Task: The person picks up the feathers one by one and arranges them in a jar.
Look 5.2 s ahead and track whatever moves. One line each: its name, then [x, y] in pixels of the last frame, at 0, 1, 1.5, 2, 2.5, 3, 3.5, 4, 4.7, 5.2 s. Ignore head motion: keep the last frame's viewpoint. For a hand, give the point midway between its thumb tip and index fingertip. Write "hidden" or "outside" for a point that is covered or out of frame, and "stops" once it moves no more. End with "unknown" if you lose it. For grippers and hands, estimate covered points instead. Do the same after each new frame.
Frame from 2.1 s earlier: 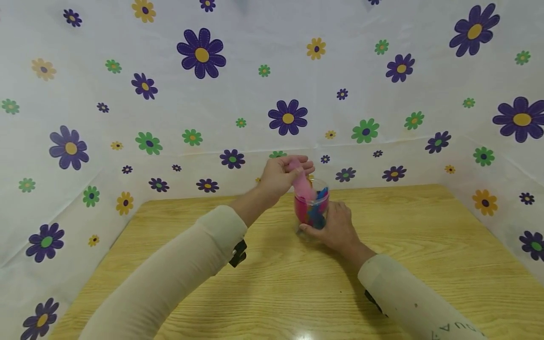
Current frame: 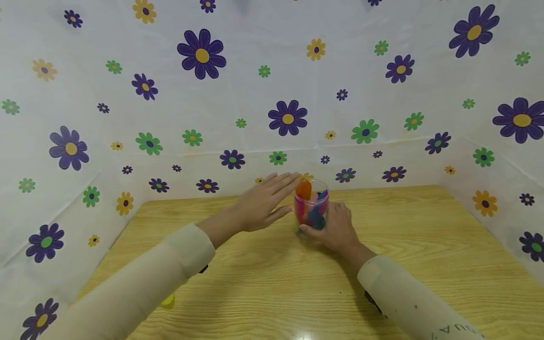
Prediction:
yellow feather: [168, 300] [168, 300] [168, 300] [168, 300] [168, 300] [168, 300] [168, 300] [170, 280] [193, 271] [204, 257]
left hand: [286, 194] [254, 205] [233, 212] [215, 227] [196, 257] [178, 274] [168, 277] [179, 265] [192, 258] [199, 250]

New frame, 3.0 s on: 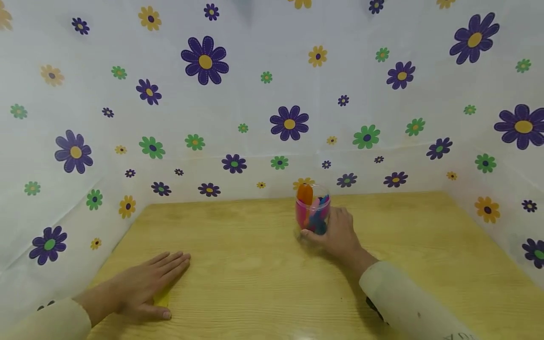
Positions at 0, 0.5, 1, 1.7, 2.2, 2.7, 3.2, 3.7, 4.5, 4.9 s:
yellow feather: [162, 297] [162, 297] [170, 283] [193, 274] [204, 260] [201, 242] [217, 238] [234, 227] [276, 179] [293, 174]
left hand: [179, 277] [169, 280] [180, 268] [193, 261] [200, 253] [209, 226] [221, 217] [237, 208] [271, 165] [291, 159]

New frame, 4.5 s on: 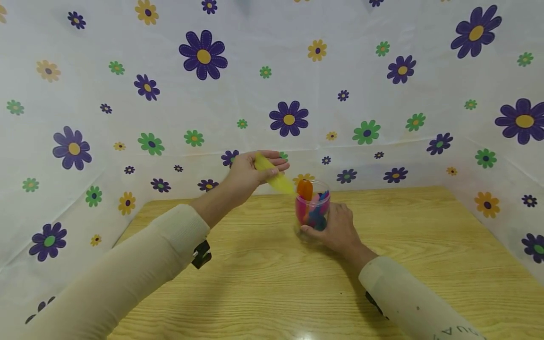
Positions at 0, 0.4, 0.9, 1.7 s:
yellow feather: [275, 176] [292, 171] [308, 189] [308, 209]
left hand: [271, 162] [290, 155] [306, 175] unknown

